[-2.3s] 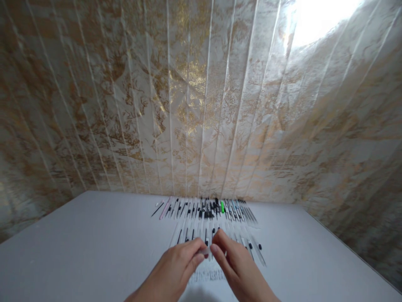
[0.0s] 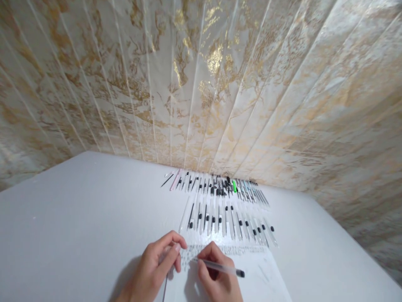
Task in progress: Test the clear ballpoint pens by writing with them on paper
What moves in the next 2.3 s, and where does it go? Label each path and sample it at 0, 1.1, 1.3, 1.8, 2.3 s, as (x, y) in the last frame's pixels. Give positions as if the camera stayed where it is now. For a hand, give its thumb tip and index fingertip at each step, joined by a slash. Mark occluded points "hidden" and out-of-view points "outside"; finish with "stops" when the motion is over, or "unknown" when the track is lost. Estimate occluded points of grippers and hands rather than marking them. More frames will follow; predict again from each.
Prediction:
clear ballpoint pen with black end: (220, 267) (218, 269) (219, 268) (219, 268) (233, 264)
left hand: (182, 240)/(185, 250) (182, 239)/(183, 249) (183, 240)/(183, 250) (183, 240)/(183, 250) (182, 254)/(186, 245)
right hand: (198, 260)/(201, 268) (196, 265)/(201, 273) (197, 264)/(201, 272) (196, 264)/(200, 272) (209, 255)/(204, 256)

